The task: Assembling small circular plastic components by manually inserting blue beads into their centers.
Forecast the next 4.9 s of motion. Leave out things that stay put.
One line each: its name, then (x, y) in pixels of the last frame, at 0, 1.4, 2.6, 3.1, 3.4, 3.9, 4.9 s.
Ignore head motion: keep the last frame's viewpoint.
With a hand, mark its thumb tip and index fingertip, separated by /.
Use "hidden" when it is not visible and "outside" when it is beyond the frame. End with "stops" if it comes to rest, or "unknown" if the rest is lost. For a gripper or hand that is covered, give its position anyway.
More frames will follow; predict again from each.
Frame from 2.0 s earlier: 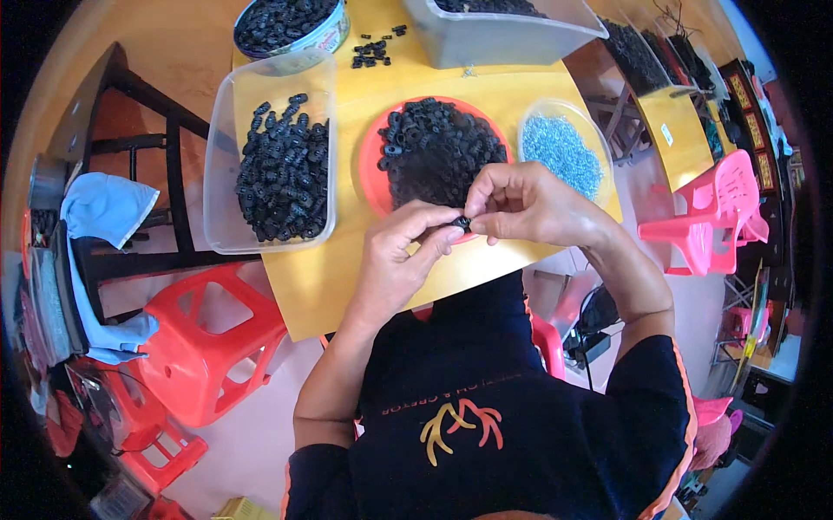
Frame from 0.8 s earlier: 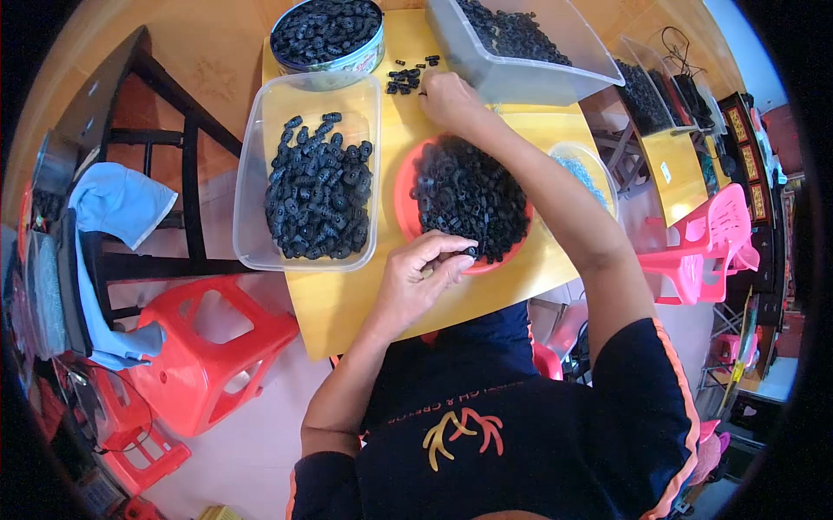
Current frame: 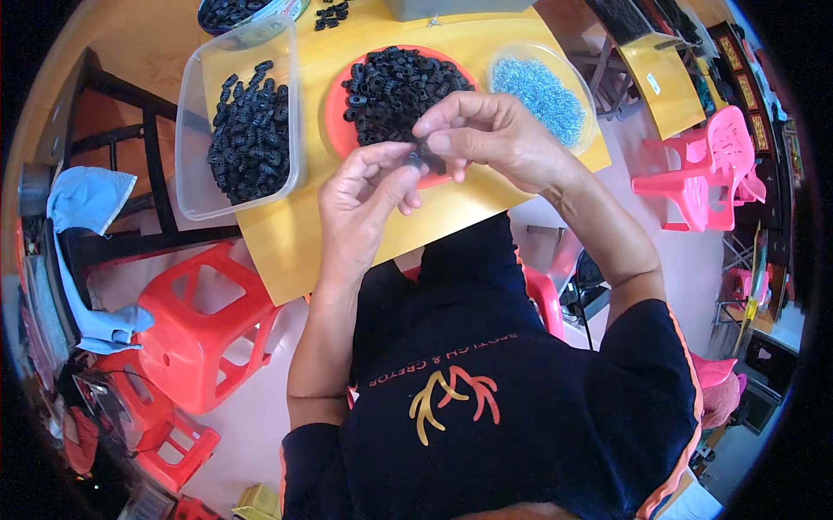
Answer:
black plastic ring housing: (414, 160) (431, 176) (424, 170) (423, 167) (429, 170) (430, 192) hidden
small black plastic plunger: (426, 147) (440, 171) hidden hidden hidden hidden hidden
left hand: (410, 171)/(410, 149) (429, 189)/(430, 176) (419, 178)/(423, 163) (417, 175)/(423, 163) (430, 183)/(430, 157) (431, 199)/(434, 170) (356, 194)/(356, 168)
right hand: (435, 141)/(422, 136) (454, 180)/(452, 165) (447, 179)/(458, 174) (442, 176)/(447, 185) (449, 168)/(417, 177) (450, 179)/(427, 190) (424, 165)/(411, 139)

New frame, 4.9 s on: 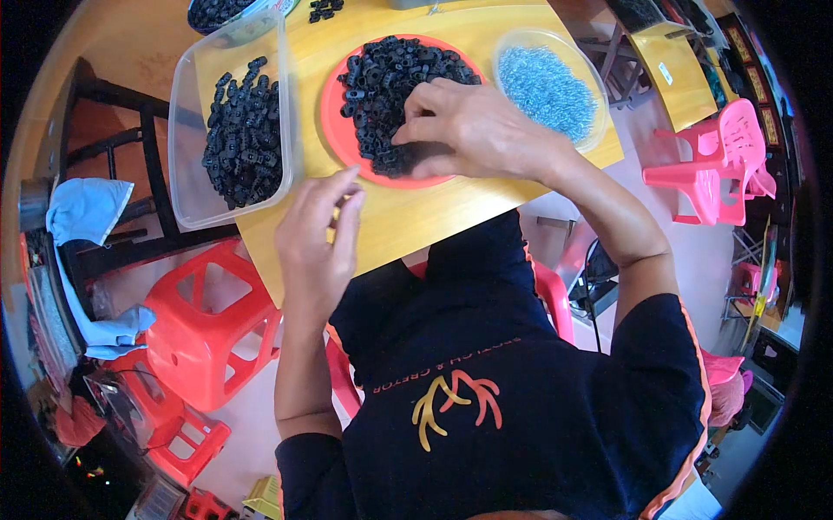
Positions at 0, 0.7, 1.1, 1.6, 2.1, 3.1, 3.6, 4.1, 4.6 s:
black plastic ring housing: hidden hidden hidden (397, 132) (432, 146) (436, 155) (442, 154) (489, 144) (491, 131)
small shiny blue insert: hidden hidden hidden hidden hidden hidden hidden (542, 101) (554, 86)
left hand: (353, 196)/(352, 169) (415, 184)/(404, 148) (396, 186)/(391, 153) (399, 156)/(384, 126) (428, 157)/(429, 131) (436, 162)/(441, 139) (441, 163)/(445, 140) (485, 155)/(491, 132) (489, 143)/(492, 121)
right hand: (426, 162)/(411, 135) (380, 99)/(370, 87) (386, 110)/(374, 95) (415, 128)/(406, 117) (459, 140)/(443, 139) (538, 132)/(531, 120) (530, 125)/(529, 117) (553, 92)/(540, 102) (562, 88)/(547, 94)

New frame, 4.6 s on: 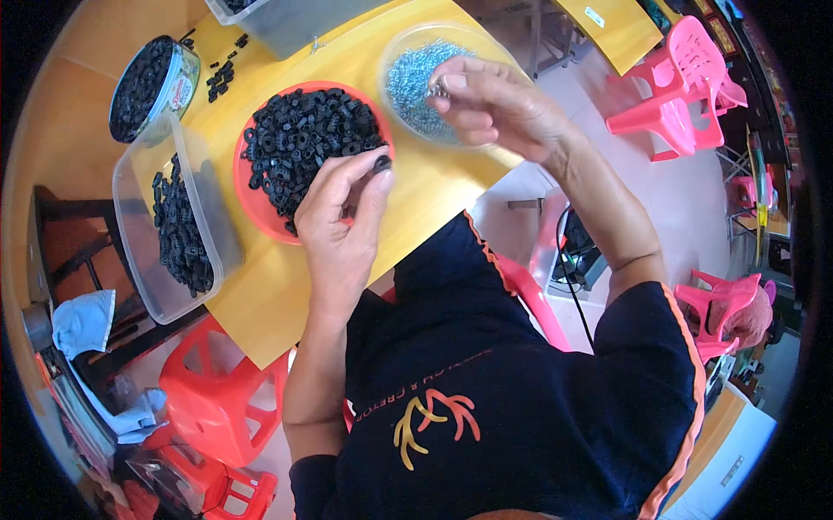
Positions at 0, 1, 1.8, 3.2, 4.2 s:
black plastic ring housing: (381, 164) (393, 160) (410, 165) (311, 239) (296, 232)
small shiny blue insert: (436, 90) (456, 77) (411, 156) (311, 237) (298, 229)
left hand: (383, 176)/(379, 153) (395, 170)/(392, 151) (411, 178)/(407, 160) (317, 245)/(309, 231) (303, 240)/(292, 223)
right hand: (443, 89)/(433, 100) (468, 77)/(463, 81) (424, 156)/(421, 154) (292, 180)/(296, 170) (231, 88)/(231, 84)

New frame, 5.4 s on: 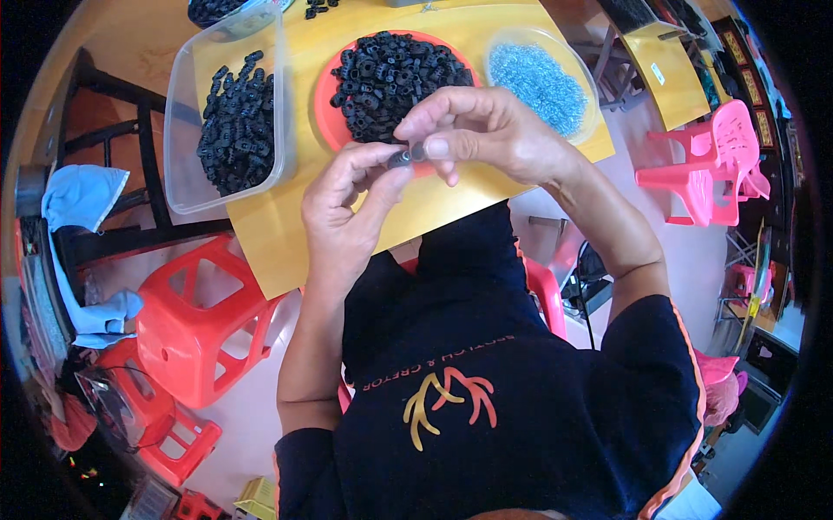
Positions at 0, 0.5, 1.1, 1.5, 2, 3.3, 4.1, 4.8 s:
black plastic ring housing: (398, 159) (404, 148) (399, 140) (400, 145) (403, 151) (388, 142) (395, 148) (394, 148)
small shiny blue insert: (405, 156) (409, 144) (401, 137) hidden hidden hidden hidden hidden
small black plastic plunger: (418, 151) (439, 124) (418, 131) hidden hidden (422, 132) (412, 134) (407, 144)
left hand: (404, 174)/(399, 153) (408, 162)/(403, 140) (402, 155)/(399, 137) (404, 157)/(402, 143) (405, 164)/(401, 146) (382, 157)/(384, 129) (385, 159)/(389, 136) (385, 159)/(391, 143)
right hand: (428, 147)/(406, 142) (447, 119)/(422, 111) (433, 126)/(415, 114) (434, 146)/(414, 135) (439, 148)/(424, 139) (438, 132)/(421, 120) (429, 129)/(406, 120) (421, 132)/(403, 127)

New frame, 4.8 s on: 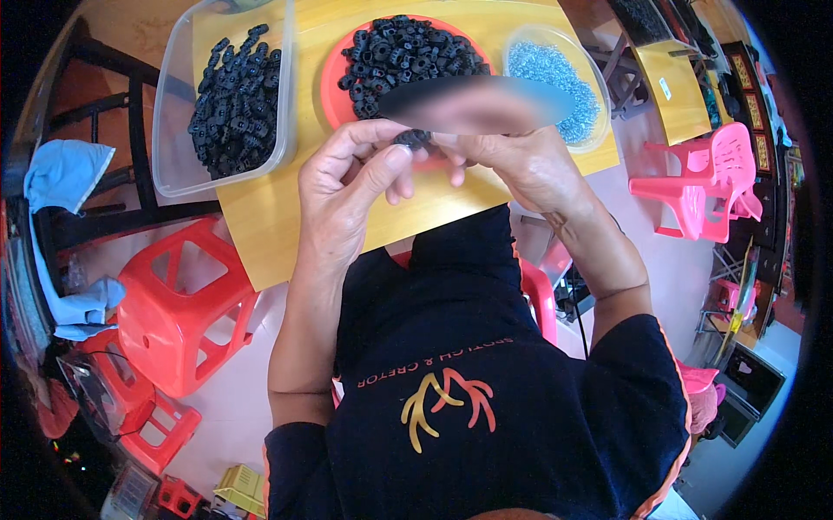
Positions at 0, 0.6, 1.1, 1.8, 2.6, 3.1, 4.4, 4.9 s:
black plastic ring housing: (410, 139) (409, 148) (421, 162) (417, 147) (428, 154) hidden hidden hidden
black plastic ring housing: hidden hidden hidden hidden hidden hidden (416, 128) (436, 152)
left hand: (399, 150)/(406, 133) (407, 157)/(409, 138) (415, 172)/(418, 156) (410, 154)/(414, 138) (428, 163)/(429, 135) (252, 120)/(226, 82) (404, 145)/(405, 122) (432, 162)/(435, 144)
right hand: (443, 125)/(422, 118) (431, 142)/(422, 131) (442, 172)/(463, 166) (436, 153)/(444, 173) (450, 129)/(420, 160) (430, 98)/(411, 106) (427, 141)/(427, 121) (505, 146)/(498, 136)

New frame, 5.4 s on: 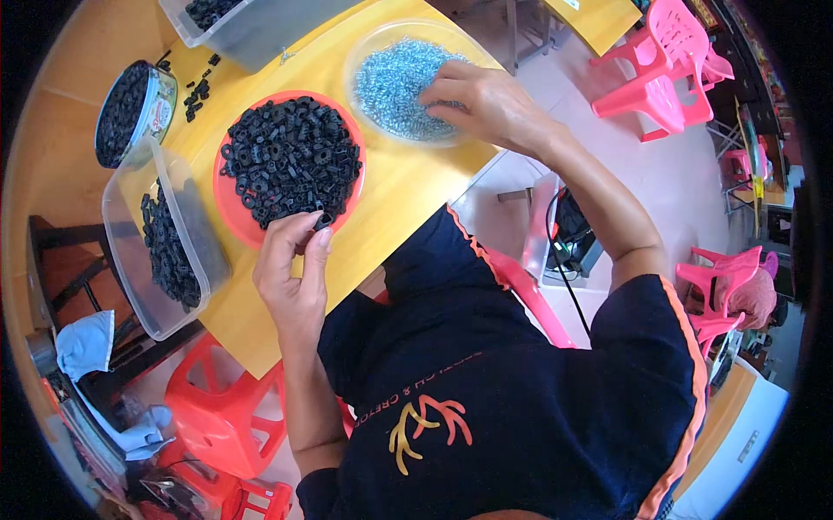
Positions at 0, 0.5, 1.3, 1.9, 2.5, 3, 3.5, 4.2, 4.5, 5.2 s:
black plastic ring housing: (323, 222) (323, 221) (324, 220) (336, 208) (370, 82) (395, 63) (389, 76) (345, 118) (344, 81) (403, 60)
small shiny blue insert: hidden hidden hidden (428, 75) (437, 59) (435, 61) (443, 58) (376, 97) (415, 62) (427, 52)
left hand: (319, 234)/(315, 218) (322, 232)/(317, 218) (322, 232)/(316, 219) (337, 220)/(331, 206) (373, 105)/(391, 94) (424, 88)/(414, 74) (402, 102)/(408, 88) (352, 148)/(368, 135) (366, 110)/(370, 86) (420, 85)/(418, 76)
right hand: (438, 112)/(432, 101) (435, 103)/(433, 97) (432, 102)/(424, 94) (436, 70)/(420, 67) (451, 54)/(438, 62) (449, 62)/(436, 63) (454, 67)/(441, 59) (386, 97)/(373, 92) (424, 62)/(407, 57) (443, 50)/(426, 49)

